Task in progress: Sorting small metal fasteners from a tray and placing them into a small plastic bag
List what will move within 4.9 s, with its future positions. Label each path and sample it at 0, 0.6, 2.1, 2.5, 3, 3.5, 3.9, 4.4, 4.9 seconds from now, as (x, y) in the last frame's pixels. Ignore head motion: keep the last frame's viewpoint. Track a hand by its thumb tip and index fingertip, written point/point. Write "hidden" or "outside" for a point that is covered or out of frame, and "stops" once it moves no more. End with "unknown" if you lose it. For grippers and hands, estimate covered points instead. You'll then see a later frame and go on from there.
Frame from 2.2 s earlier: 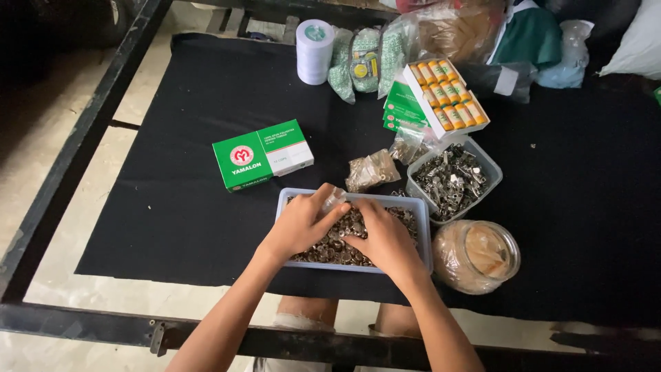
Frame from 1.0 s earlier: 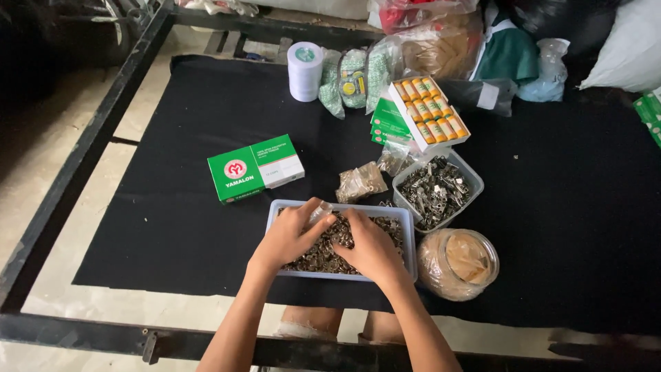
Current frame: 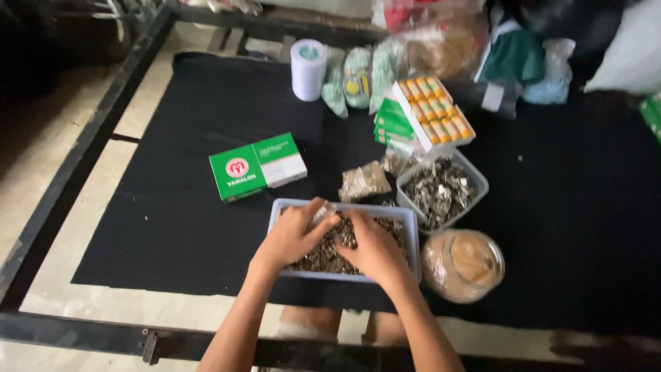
small clear plastic bag: (323, 213) (323, 213) (318, 201) (325, 208) (327, 209) (330, 216) (331, 218) (335, 224) (340, 232)
left hand: (336, 220)/(328, 211) (333, 221)/(327, 214) (331, 203)/(315, 218) (342, 221)/(333, 206) (339, 220)/(329, 210) (345, 229)/(332, 216) (347, 235)/(335, 213) (346, 244)/(343, 212) (350, 252)/(347, 224)
right hand: (335, 248)/(346, 216) (336, 246)/(348, 216) (342, 232)/(348, 217) (347, 239)/(350, 217) (367, 240)/(349, 216) (357, 241)/(357, 221) (364, 238)/(357, 215) (364, 234)/(359, 213) (357, 231)/(360, 213)

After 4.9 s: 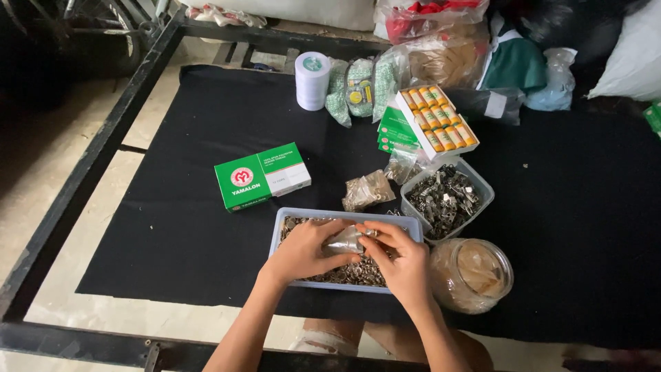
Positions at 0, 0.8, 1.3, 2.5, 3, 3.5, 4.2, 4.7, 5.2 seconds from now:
small clear plastic bag: (345, 241) (335, 217) (329, 221) (337, 221) (335, 239) (332, 234) (331, 238) (330, 232) (320, 226)
left hand: (355, 261)/(352, 233) (341, 223)/(335, 203) (339, 230)/(330, 213) (344, 226)/(343, 221) (350, 254)/(351, 233) (337, 243)/(345, 230) (338, 246)/(346, 231) (343, 234)/(350, 228) (331, 230)/(333, 218)
right hand: (362, 240)/(365, 222) (367, 237)/(359, 223) (339, 263)/(355, 225) (369, 236)/(363, 224) (377, 233)/(363, 223) (372, 237)/(361, 223) (371, 238)/(364, 230) (349, 257)/(360, 232) (343, 260)/(356, 225)

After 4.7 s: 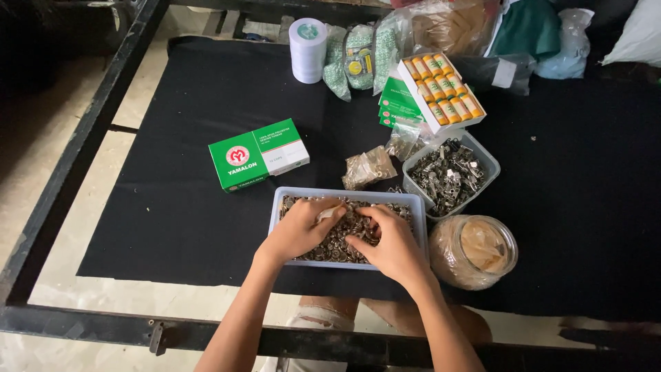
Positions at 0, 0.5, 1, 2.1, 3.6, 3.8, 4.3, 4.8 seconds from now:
left hand: (342, 213)/(350, 207) (330, 210)/(333, 198) (340, 213)/(348, 210) (341, 219)/(348, 208) (335, 211)/(336, 211) (349, 222)/(349, 215) (336, 208)/(339, 203) (325, 211)/(325, 208)
right hand: (349, 238)/(360, 211) (343, 240)/(356, 205) (353, 232)/(356, 213) (364, 228)/(357, 202) (351, 241)/(353, 224) (359, 230)/(357, 218) (349, 235)/(353, 208) (342, 245)/(354, 214)

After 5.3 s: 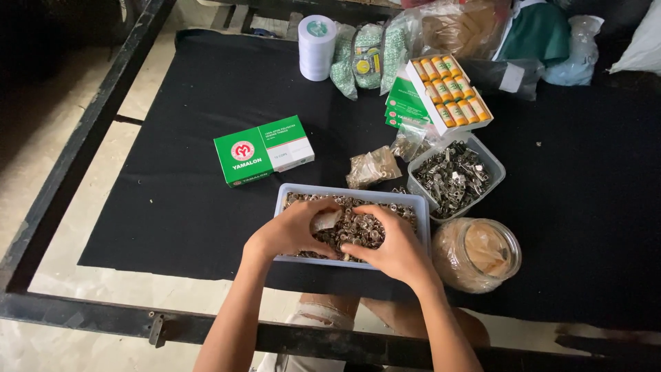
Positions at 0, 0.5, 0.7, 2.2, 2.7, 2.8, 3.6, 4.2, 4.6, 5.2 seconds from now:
small metal fastener: hidden hidden hidden hidden (353, 225) (353, 224) (356, 221) (356, 220) (357, 220) (367, 215)
left hand: (339, 262)/(343, 213) (339, 225)/(343, 207) (342, 224)/(347, 210) (349, 232)/(354, 218) (359, 232)/(347, 233) (353, 228)/(343, 232) (350, 224)/(347, 233) (348, 221)/(364, 222) (346, 221)/(361, 221) (359, 226)/(358, 222)
right hand: (341, 248)/(355, 210) (352, 234)/(358, 212) (362, 227)/(360, 212) (350, 241)/(357, 212) (357, 240)/(352, 223) (357, 237)/(353, 224) (360, 231)/(359, 225) (362, 223)/(357, 218) (361, 226)/(357, 223) (372, 216)/(370, 209)

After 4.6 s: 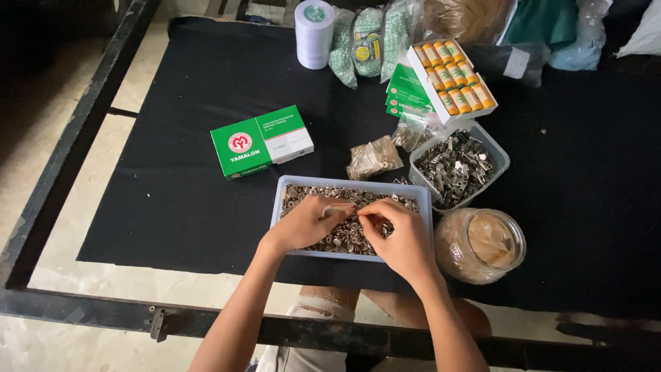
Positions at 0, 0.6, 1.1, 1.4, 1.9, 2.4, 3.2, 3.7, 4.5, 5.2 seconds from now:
left hand: (346, 213)/(362, 213) (359, 218)/(358, 213) (358, 219)/(354, 220) (353, 225)/(358, 220) (354, 226)/(352, 215) (356, 217)/(349, 199) (347, 201)/(358, 194) (354, 214)/(357, 200) (361, 218)/(359, 203) (359, 215)/(359, 212)
right hand: (361, 218)/(358, 215) (373, 208)/(371, 200) (364, 215)/(362, 210) (358, 220)/(356, 215) (349, 230)/(346, 215) (373, 207)/(366, 197) (350, 234)/(367, 206) (355, 228)/(360, 203) (370, 216)/(359, 204) (369, 217)/(359, 206)

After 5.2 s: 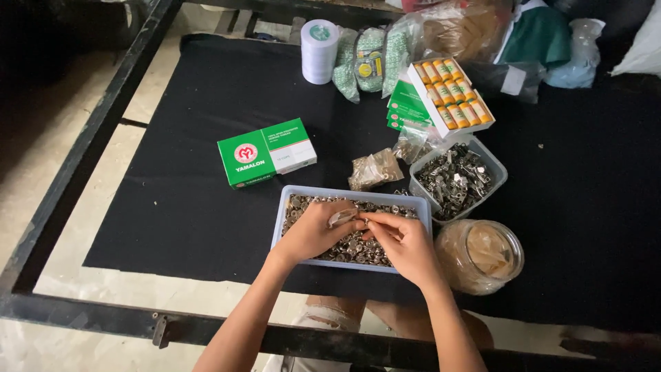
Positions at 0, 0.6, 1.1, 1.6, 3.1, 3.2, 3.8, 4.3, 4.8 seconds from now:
small clear plastic bag: (342, 217) (343, 217) (344, 219) (343, 218) (347, 227) (351, 225) (339, 196) (345, 201) (352, 207)
left hand: (361, 224)/(361, 221) (359, 223)/(359, 221) (356, 226)/(361, 224) (358, 225)/(360, 225) (362, 239)/(361, 219) (361, 239)/(362, 219) (345, 204)/(342, 204) (352, 205)/(341, 216) (360, 213)/(357, 211)
right hand: (370, 226)/(360, 216) (365, 232)/(366, 224) (362, 231)/(361, 215) (364, 231)/(361, 218) (358, 236)/(351, 225) (361, 232)/(355, 228) (373, 220)/(370, 208) (366, 228)/(367, 212) (372, 225)/(369, 219)

